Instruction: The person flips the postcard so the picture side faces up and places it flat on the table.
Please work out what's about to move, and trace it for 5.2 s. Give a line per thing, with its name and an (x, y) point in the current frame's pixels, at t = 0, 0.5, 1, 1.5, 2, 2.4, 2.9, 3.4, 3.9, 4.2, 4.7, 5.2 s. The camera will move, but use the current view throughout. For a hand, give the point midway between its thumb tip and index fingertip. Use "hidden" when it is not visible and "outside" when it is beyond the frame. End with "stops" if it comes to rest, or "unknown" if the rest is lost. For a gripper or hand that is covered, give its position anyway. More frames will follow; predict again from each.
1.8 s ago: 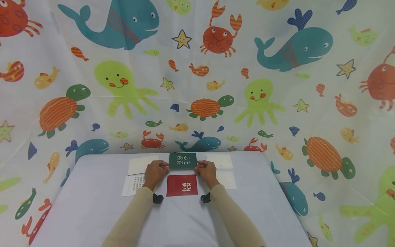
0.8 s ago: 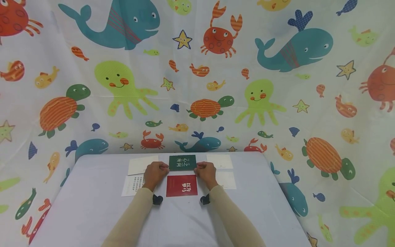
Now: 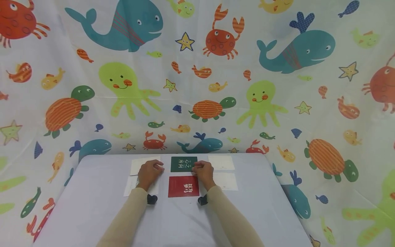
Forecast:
left hand: (159, 167) (152, 168) (146, 168) (140, 168) (134, 169) (129, 170) (127, 171) (127, 171) stops
right hand: (190, 167) (185, 166) (182, 166) (177, 165) (171, 166) (167, 167) (161, 168) (157, 170) (156, 170) (156, 169) stops

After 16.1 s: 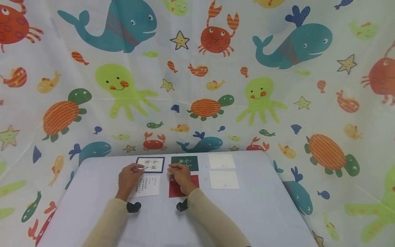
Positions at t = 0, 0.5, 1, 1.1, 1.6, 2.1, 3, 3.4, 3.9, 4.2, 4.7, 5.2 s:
left hand: (138, 169) (145, 170) (150, 170) (151, 170) (156, 171) (160, 173) (166, 173) (169, 174) (174, 175) (176, 176) (179, 177) (183, 178)
right hand: (165, 167) (168, 168) (171, 170) (172, 171) (177, 172) (180, 174) (187, 174) (190, 175) (196, 175) (200, 176) (206, 179) (213, 182)

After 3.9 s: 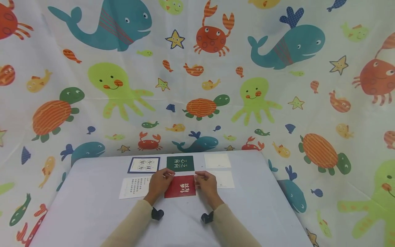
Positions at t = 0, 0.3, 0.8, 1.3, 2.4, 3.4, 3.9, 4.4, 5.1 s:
left hand: (170, 176) (172, 176) (174, 177) (179, 178) (188, 180) (192, 181) (193, 181) (197, 181) (199, 180)
right hand: (192, 175) (196, 176) (202, 179) (209, 182) (219, 183) (226, 184) (225, 186) (223, 185) (226, 183)

